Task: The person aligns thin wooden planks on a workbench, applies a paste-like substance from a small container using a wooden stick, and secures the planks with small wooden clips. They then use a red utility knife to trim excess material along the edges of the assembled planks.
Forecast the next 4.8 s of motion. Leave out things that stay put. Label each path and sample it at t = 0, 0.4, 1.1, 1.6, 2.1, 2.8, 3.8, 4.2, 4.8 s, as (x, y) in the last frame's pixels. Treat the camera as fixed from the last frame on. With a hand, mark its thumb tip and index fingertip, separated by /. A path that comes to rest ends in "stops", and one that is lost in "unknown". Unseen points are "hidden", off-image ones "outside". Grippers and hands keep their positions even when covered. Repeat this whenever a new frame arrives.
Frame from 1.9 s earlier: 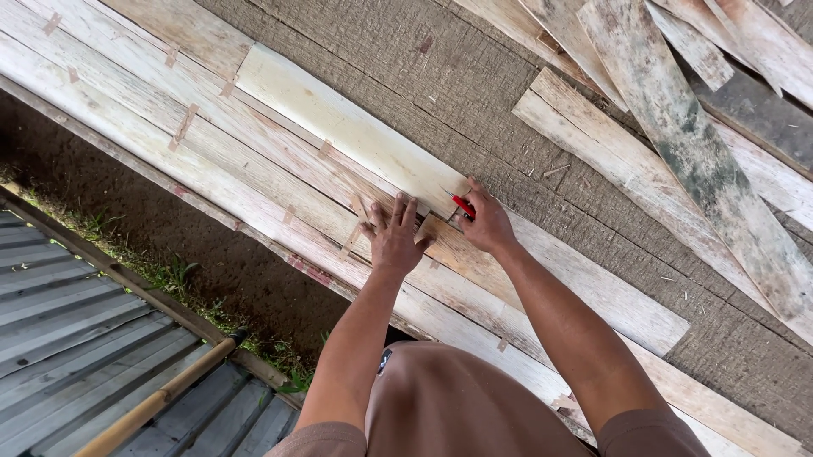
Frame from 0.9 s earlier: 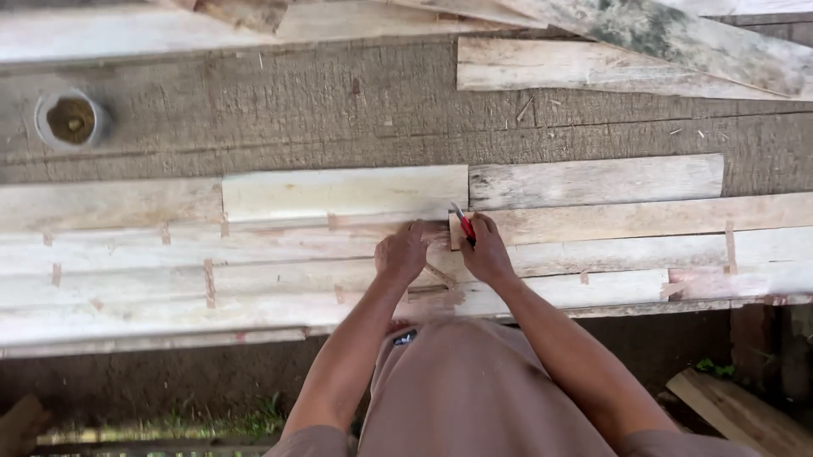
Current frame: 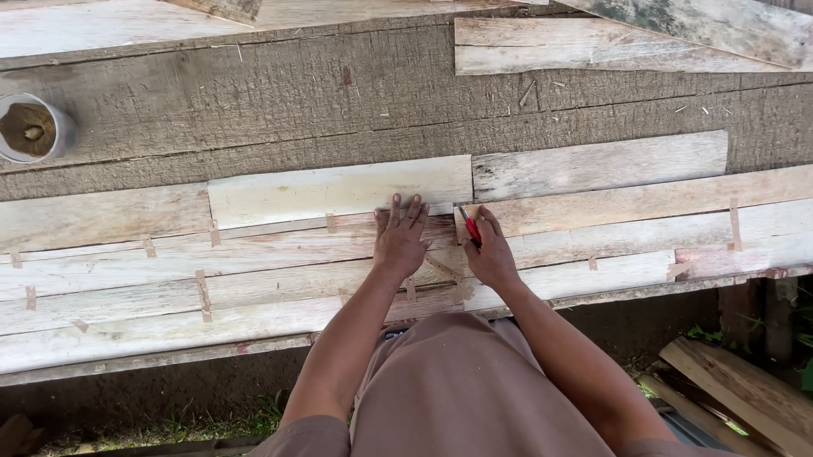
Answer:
red utility knife: (471, 228) (472, 229) (486, 218) (483, 214) (482, 215) (632, 174) (720, 157) (723, 162) (723, 165)
grey-stained veneer plank: (600, 166) (600, 166) (600, 166) (600, 166) (600, 166) (585, 179) (572, 185) stops
left hand: (429, 241)/(426, 207) (428, 241)/(426, 206) (444, 237)/(443, 204) (446, 239)/(443, 204) (454, 251)/(454, 208) (499, 193)/(501, 151) (539, 190)/(547, 148) (512, 177)/(503, 150) (494, 163)/(505, 163)
right hand: (465, 242)/(473, 224) (464, 241)/(472, 223) (477, 231)/(485, 204) (474, 228)/(481, 204) (472, 226)/(482, 204) (605, 180)/(641, 161) (685, 163)/(733, 149) (691, 159)/(738, 153) (688, 160)/(733, 158)

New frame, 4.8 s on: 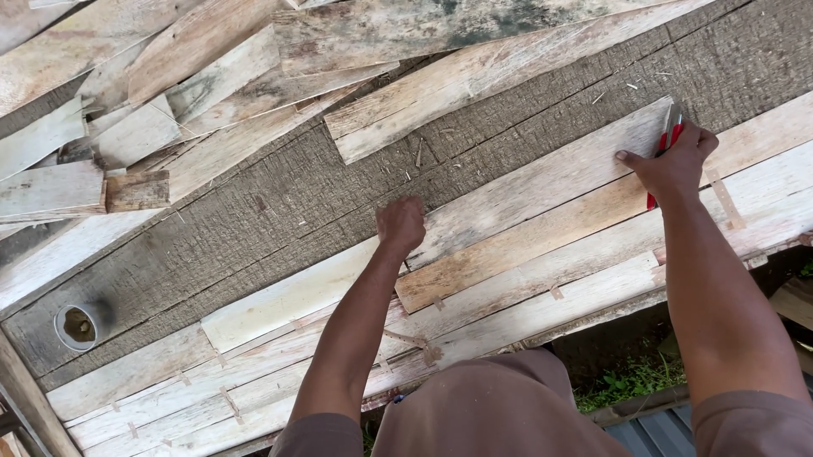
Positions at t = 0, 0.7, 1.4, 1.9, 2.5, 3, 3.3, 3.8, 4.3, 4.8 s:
left hand: (413, 224)/(423, 221) (414, 222)/(421, 222) (420, 219)/(423, 220) (408, 218)/(424, 215) (389, 230)/(399, 232) (392, 227)/(403, 227) (388, 230)/(397, 231) (388, 228)/(394, 226) (467, 260)/(446, 217) (466, 259)/(446, 216)

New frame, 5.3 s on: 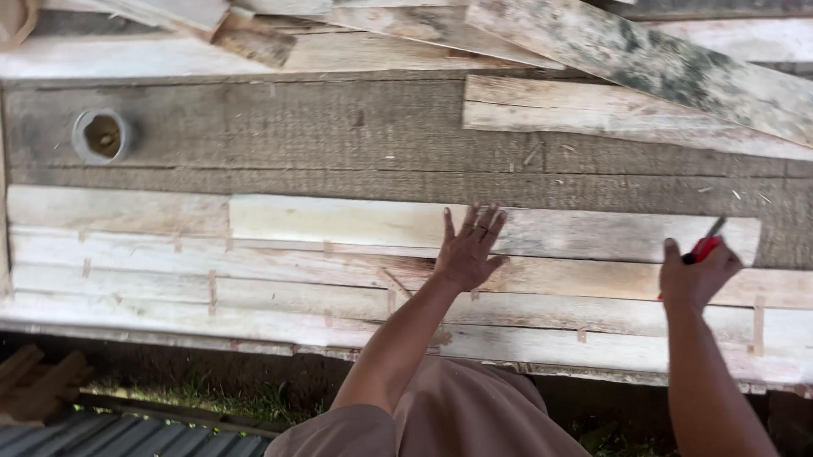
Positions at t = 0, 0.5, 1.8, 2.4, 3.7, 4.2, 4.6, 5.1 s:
red utility knife: (703, 249) (402, 260) (344, 262) (254, 258) (103, 143) (170, 82) (209, 45) (194, 39)
grey-stained veneer plank: (616, 236) (562, 234) stops
plastic cup of brown paste: (102, 136) (102, 136) (102, 136) (102, 136) (103, 124) (132, 115) stops
left hand: (509, 257)/(504, 212) (309, 246)/(291, 216) (263, 291)/(255, 262) (156, 249)/(150, 223) (89, 140)/(88, 131) (77, 94)/(92, 102) (85, 36)/(97, 33) (115, 16)/(125, 11)
right hand: (670, 237)/(706, 247) (400, 259)/(393, 228) (337, 267)/(334, 233) (239, 256)/(251, 239) (86, 146)/(97, 120) (151, 82)/(167, 67) (192, 33)/(202, 20) (170, 31)/(187, 24)

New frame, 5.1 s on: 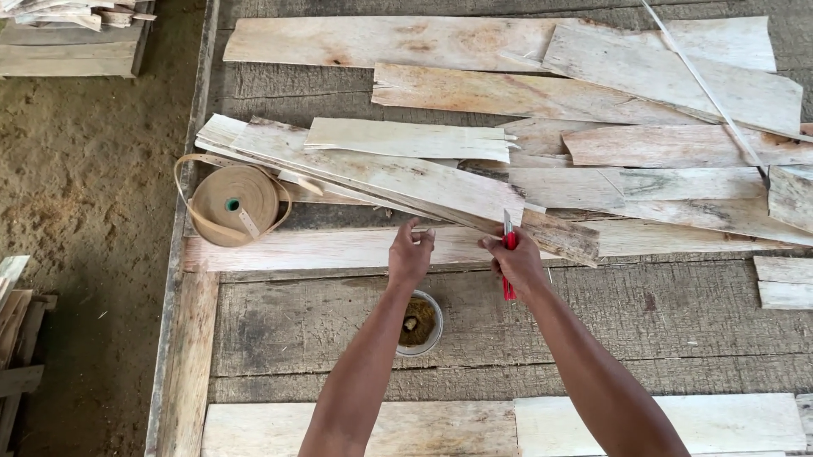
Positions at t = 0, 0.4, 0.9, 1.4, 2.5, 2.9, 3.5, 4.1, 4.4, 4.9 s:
red utility knife: (509, 248) (491, 174) (518, 143) (561, 333) (547, 151) (506, 222) (508, 209) (679, 346) (653, 439) outside
short pale plank with frayed end: (409, 140) (408, 139) (407, 123) (438, 295) (388, 268) (385, 270) (392, 265) (406, 242) (430, 231) (430, 231)
bundle of long veneer planks: (381, 178) (381, 178) (381, 178) (381, 178) (380, 136) (408, 150) stops
thin narrow wood strip: hidden hidden hidden hidden hidden hidden hidden (616, 276) (616, 333) (593, 450)
left hand: (432, 231)/(418, 221) (440, 233)/(432, 227) (434, 233)/(428, 226) (460, 325)/(454, 326) (398, 285)/(395, 281) (397, 277)/(388, 271) (398, 277)/(393, 273) (434, 252)/(425, 258) (545, 323)/(526, 295) (549, 410)/(527, 386)
right hand: (483, 241)/(492, 231) (485, 178)/(486, 156) (514, 142)/(518, 135) (544, 343)/(543, 326) (539, 161)/(540, 143) (492, 227)/(489, 202) (495, 215)/(499, 197) (651, 339)/(660, 336) (633, 415)/(636, 411) outside

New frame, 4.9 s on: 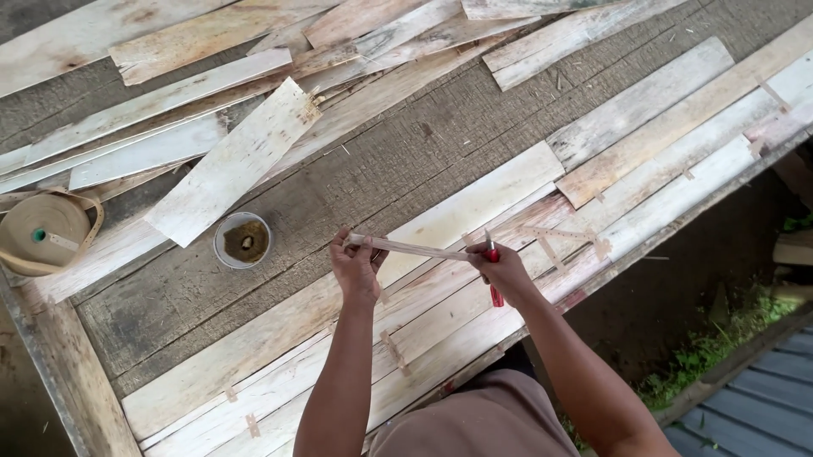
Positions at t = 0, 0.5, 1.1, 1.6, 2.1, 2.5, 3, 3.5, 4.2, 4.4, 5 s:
red utility knife: (493, 263) (544, 181) (495, 137) (408, 103) (332, 111) (293, 73) (278, 96) (273, 97) (380, 111) (451, 110) (599, 164)
short pale plank with frayed end: (235, 161) (235, 161) (235, 161) (235, 161) (236, 164) (175, 73) (175, 73) (175, 73) (175, 73) hidden hidden
thin narrow wood strip: (413, 249) (464, 203) (436, 178) (427, 170) stops
small wood chip: hidden hidden hidden hidden hidden hidden hidden hidden (351, 128) (427, 135) (568, 173)
left hand: (365, 238)/(346, 232) (412, 222)/(404, 219) (391, 202)/(388, 203) (302, 168)/(304, 172) (254, 169)/(257, 179) (228, 129)/(240, 133) (205, 103)/(214, 101) (229, 119)/(216, 102) (349, 136)/(344, 127) (421, 141)/(415, 135) (562, 175)/(558, 175)
right hand: (468, 259)/(470, 253) (520, 179)/(522, 176) (484, 141)/(481, 141) (393, 108)/(391, 107) (305, 107)/(311, 111) (276, 82)/(283, 84) (273, 100)/(266, 92) (270, 101)/(265, 93) (360, 123)/(360, 120) (434, 127)/(436, 126) (577, 173)/(576, 171)

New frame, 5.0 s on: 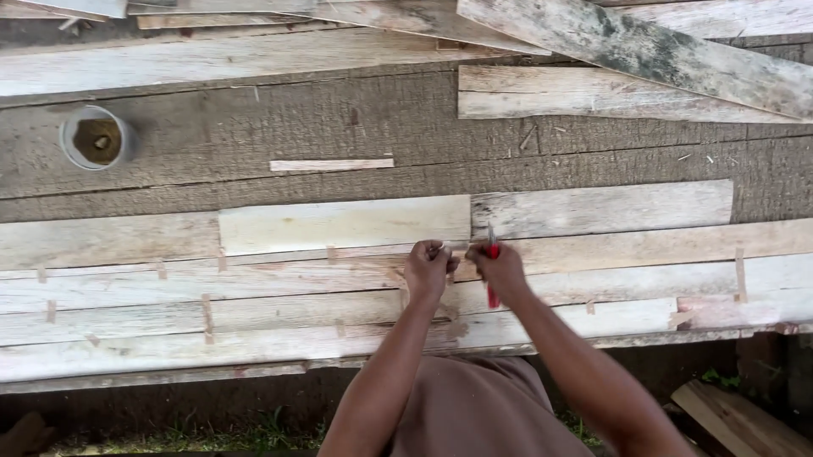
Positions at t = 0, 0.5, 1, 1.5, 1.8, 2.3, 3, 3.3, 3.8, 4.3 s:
red utility knife: (493, 260) (498, 274) (497, 274) (500, 275) (499, 274) (498, 271) (497, 272) (498, 273) (480, 207) (447, 146)
small wood chip: (457, 253) (467, 250) (465, 247) (465, 252) (466, 251) (464, 247) (464, 248) (464, 251) (443, 179) (415, 127)
left hand: (446, 252)/(444, 249) (458, 258)/(456, 254) (456, 260)/(453, 249) (458, 264)/(455, 258) (459, 264)/(456, 255) (457, 262)/(453, 250) (457, 262)/(454, 251) (454, 263)/(451, 253) (431, 180)/(433, 175) (405, 127)/(406, 120)
right hand: (466, 257)/(470, 254) (478, 263)/(476, 256) (477, 263)/(475, 253) (479, 265)/(476, 259) (479, 266)/(477, 259) (477, 262)/(475, 254) (476, 263)/(475, 253) (476, 266)/(474, 257) (457, 196)/(454, 190) (441, 146)/(442, 146)

